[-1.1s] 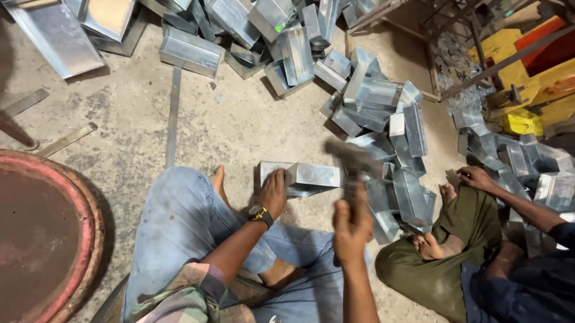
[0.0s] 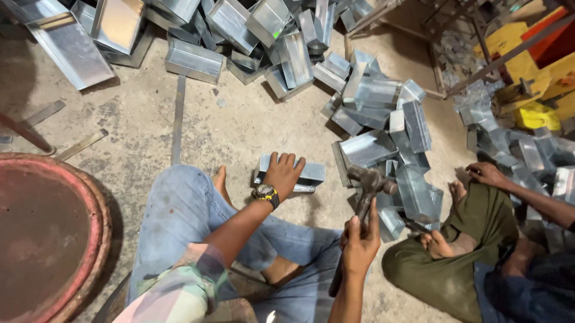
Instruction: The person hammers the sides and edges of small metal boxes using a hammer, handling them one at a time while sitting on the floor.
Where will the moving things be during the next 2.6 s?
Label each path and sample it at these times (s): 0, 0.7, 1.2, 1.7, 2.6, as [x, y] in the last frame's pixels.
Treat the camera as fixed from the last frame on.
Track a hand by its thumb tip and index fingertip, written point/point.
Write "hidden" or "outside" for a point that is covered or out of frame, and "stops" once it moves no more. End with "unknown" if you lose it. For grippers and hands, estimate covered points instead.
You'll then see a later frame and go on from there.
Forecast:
hammer: [362, 209] [452, 219] [360, 179] [404, 198] [329, 191]
small sheet metal box: [298, 170] [300, 167] [302, 167] [301, 171] [306, 181]
left hand: [294, 174]/[302, 161] [292, 158]/[294, 155] [292, 162]/[296, 155] [278, 173]/[278, 153] [291, 189]/[288, 170]
right hand: [352, 221]/[373, 204] [428, 236]/[472, 227] [355, 198]/[368, 174] [391, 217]/[421, 197] [323, 207]/[335, 184]

